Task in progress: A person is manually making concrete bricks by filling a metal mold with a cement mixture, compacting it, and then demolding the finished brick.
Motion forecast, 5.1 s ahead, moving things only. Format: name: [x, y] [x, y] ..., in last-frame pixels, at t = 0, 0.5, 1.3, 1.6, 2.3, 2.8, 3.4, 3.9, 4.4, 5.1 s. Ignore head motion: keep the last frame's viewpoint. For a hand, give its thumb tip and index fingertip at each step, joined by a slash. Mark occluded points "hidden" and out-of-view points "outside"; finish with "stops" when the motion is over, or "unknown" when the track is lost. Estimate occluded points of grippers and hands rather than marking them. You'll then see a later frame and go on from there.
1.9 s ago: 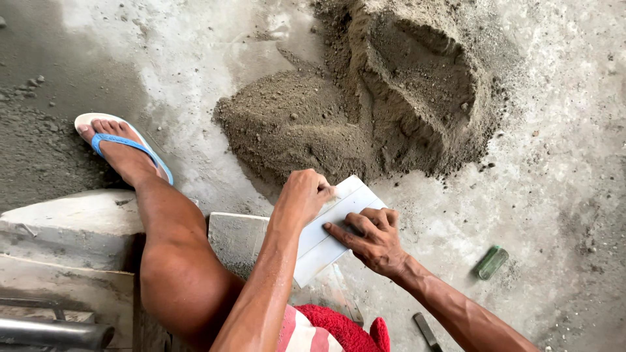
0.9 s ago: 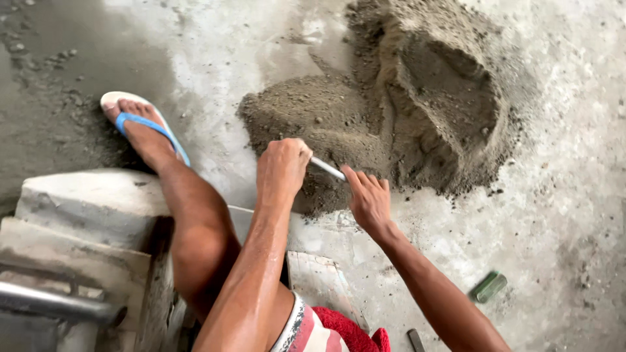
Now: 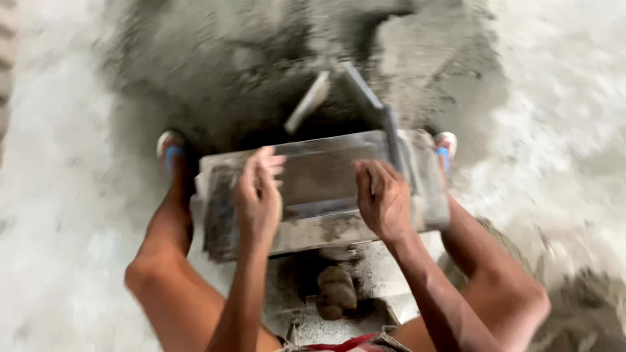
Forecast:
dark rectangular press block: [221, 215] [215, 191] [336, 166] [333, 169] [321, 170] [318, 170] [320, 173] [317, 169] [318, 178] [331, 180]
metal pipe: [393, 152] [393, 152] [391, 166] [386, 174] [363, 143] [364, 199] [359, 187] [351, 203] [353, 213] [424, 164]
left hand: [261, 166]/[280, 157] [229, 192]/[204, 199] [345, 187]/[331, 164] [343, 187]/[330, 163] [329, 194]/[307, 144] [322, 198]/[303, 145] [323, 199]/[304, 147] [317, 197]/[302, 146] [317, 204]/[303, 154] [254, 153]/[255, 169]
right hand: [359, 171]/[352, 164] [361, 191]/[356, 172] [409, 180]/[400, 185] [404, 197]/[405, 189] [350, 164]/[358, 169] [336, 157]/[342, 181] [336, 163]/[343, 191] [327, 173]/[334, 198] [338, 182]/[339, 208] [415, 165]/[431, 172]

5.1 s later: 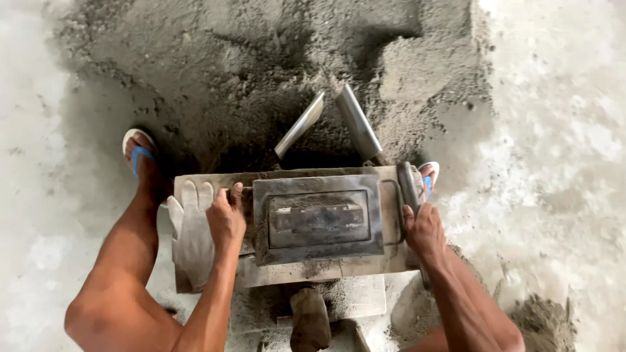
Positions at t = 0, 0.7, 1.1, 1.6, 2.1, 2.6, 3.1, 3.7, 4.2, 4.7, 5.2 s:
dark rectangular press block: [318, 218] [325, 273] [308, 208] outside outside outside outside outside outside [233, 251] [203, 231]
metal brick mold with handles: [318, 219] [327, 269] [308, 204] outside [318, 321] [309, 298] stops
white work glove: [191, 227] [191, 227] [191, 227] [191, 227] [191, 227] [191, 227] [183, 186] [196, 223] stops
left hand: [236, 185]/[236, 199] [235, 268]/[241, 278] [251, 156]/[235, 162] [236, 321]/[236, 343] [257, 309]/[254, 320] [231, 280]/[229, 282] [214, 182]/[200, 160] [310, 336]/[303, 309] outside [250, 272]/[223, 260] [218, 251]/[197, 242]
right hand: [404, 208]/[418, 215] [378, 200]/[375, 201] [393, 204]/[386, 207] [398, 307]/[378, 323] [384, 300]/[381, 311] [336, 286]/[327, 281] [246, 190]/[237, 167] [379, 343]/[368, 311] outside [259, 271]/[245, 240] [288, 244]/[281, 223]

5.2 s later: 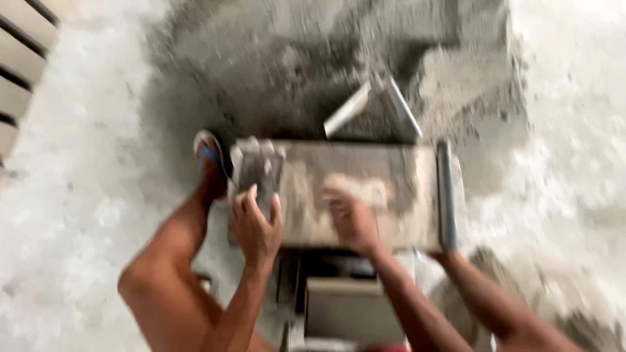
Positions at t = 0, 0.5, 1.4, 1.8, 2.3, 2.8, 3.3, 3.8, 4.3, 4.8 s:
fresh concrete brick: [352, 311] [354, 310] hidden hidden hidden hidden outside outside outside outside
left hand: [273, 195]/[255, 188] [294, 266]/[312, 274] outside unknown
right hand: [333, 199]/[327, 181] [405, 276]/[409, 285] unknown

